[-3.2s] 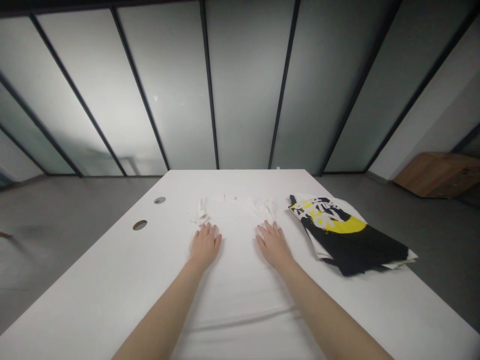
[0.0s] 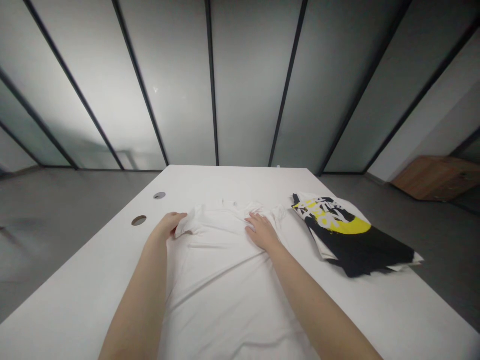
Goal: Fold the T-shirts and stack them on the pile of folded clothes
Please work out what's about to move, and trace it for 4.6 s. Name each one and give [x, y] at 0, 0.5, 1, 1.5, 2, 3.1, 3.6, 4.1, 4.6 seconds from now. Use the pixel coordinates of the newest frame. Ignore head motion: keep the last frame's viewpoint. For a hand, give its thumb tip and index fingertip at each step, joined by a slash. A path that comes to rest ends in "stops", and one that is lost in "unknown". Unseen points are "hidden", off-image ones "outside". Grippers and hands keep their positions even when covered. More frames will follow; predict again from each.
white T-shirt: [229, 266] [228, 266] [228, 267] [235, 269] [242, 285] [248, 279] stops
left hand: [188, 217]/[185, 219] [185, 226]/[181, 226] [172, 216]/[169, 212] [228, 233]/[224, 221] [215, 250]/[209, 235] [233, 232]/[228, 220] stops
right hand: [248, 228]/[245, 220] [248, 228]/[245, 220] [248, 228]/[245, 220] [246, 232]/[253, 217] [272, 234]/[282, 224] [282, 228]/[282, 229] unknown

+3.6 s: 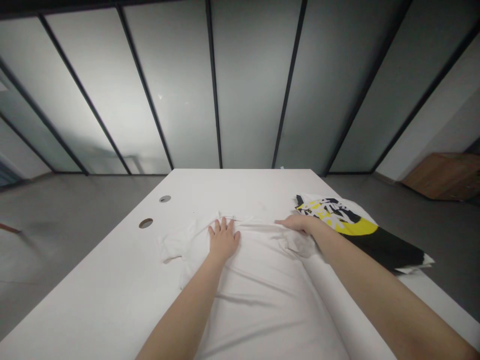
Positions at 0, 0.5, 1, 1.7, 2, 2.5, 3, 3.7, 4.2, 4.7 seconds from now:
white T-shirt: [253, 280] [253, 280] [254, 279] [252, 280] [252, 278] [243, 270] [240, 269] [240, 263] [243, 263] [245, 250]

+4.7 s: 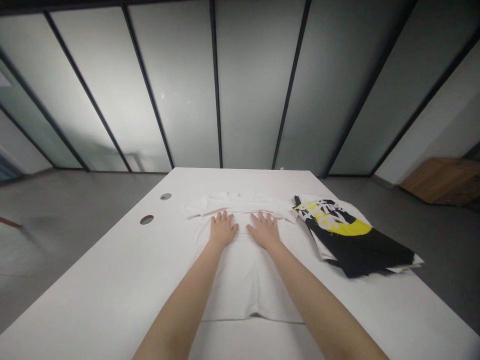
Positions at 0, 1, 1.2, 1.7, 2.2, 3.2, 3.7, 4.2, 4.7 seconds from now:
white T-shirt: [242, 248] [245, 260] [245, 260] [245, 261] [244, 261] [240, 263] [243, 265] stops
left hand: [236, 225]/[231, 215] [220, 244]/[215, 232] [225, 245]/[219, 233] [228, 246]/[222, 232] [228, 245]/[223, 230] [230, 237]/[223, 226] [222, 231]/[211, 223] [234, 234]/[228, 225] [234, 234]/[228, 225]
right hand: [248, 226]/[252, 215] [269, 247]/[270, 235] [267, 245]/[268, 234] [259, 250]/[258, 236] [258, 249]/[258, 234] [249, 244]/[248, 233] [287, 219]/[291, 214] [287, 223]/[285, 219] [266, 224]/[263, 224]

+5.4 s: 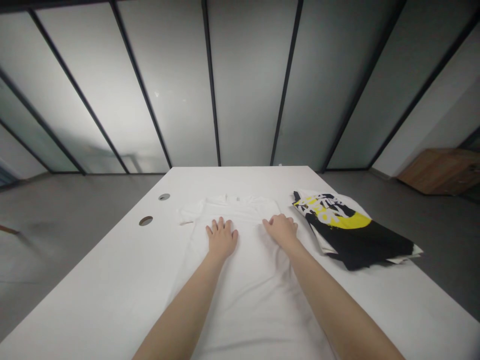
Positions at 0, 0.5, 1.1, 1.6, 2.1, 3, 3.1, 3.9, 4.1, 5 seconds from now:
right hand: [266, 220]/[271, 223] [265, 206]/[266, 207] [261, 208]/[263, 202] [258, 208]/[260, 200] [261, 202]/[259, 200] [269, 202]/[268, 198] [263, 205]/[263, 201] [272, 203]/[269, 205] [277, 203]/[275, 205] [255, 210]/[259, 201]

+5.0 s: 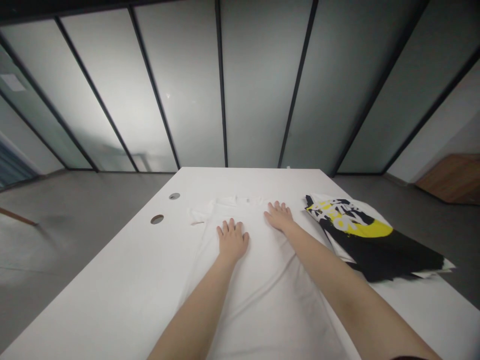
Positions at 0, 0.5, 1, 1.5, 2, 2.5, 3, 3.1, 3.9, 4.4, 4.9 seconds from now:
white T-shirt: [256, 264] [253, 262] [253, 262] [250, 263] [252, 271] [248, 267] [246, 263] [245, 263] [239, 263] stops
left hand: [246, 235]/[240, 225] [246, 235]/[240, 225] [245, 235]/[240, 225] [244, 234]/[233, 220] [242, 242]/[231, 229] [238, 213]/[230, 204] [236, 210]/[229, 201] [237, 211]/[233, 204] [187, 221]/[173, 220] [191, 216]/[186, 213] [193, 208]/[192, 209]
right hand: [265, 213]/[269, 204] [261, 207]/[259, 200] [258, 206]/[257, 199] [274, 203]/[265, 196] [280, 214]/[268, 210] [276, 215]/[269, 213] [265, 230]/[270, 219] stops

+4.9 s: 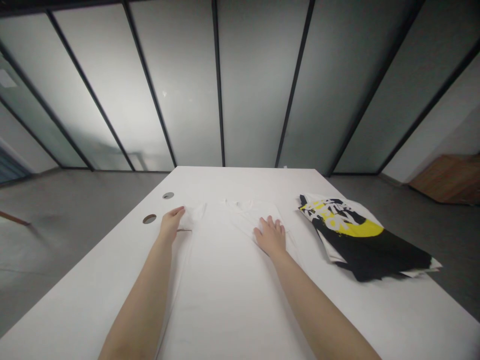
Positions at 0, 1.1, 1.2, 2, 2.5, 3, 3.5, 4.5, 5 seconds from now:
white T-shirt: [232, 262] [234, 261] [234, 261] [234, 262] [234, 262] [235, 260] [238, 262] [240, 256] [243, 258]
left hand: [185, 208]/[184, 209] [209, 224]/[210, 226] [210, 223]/[211, 226] [196, 219]/[196, 213] [211, 227]/[211, 216] [206, 208]/[208, 204] [215, 212]/[209, 205] [226, 210]/[219, 202] [228, 229]/[218, 217]

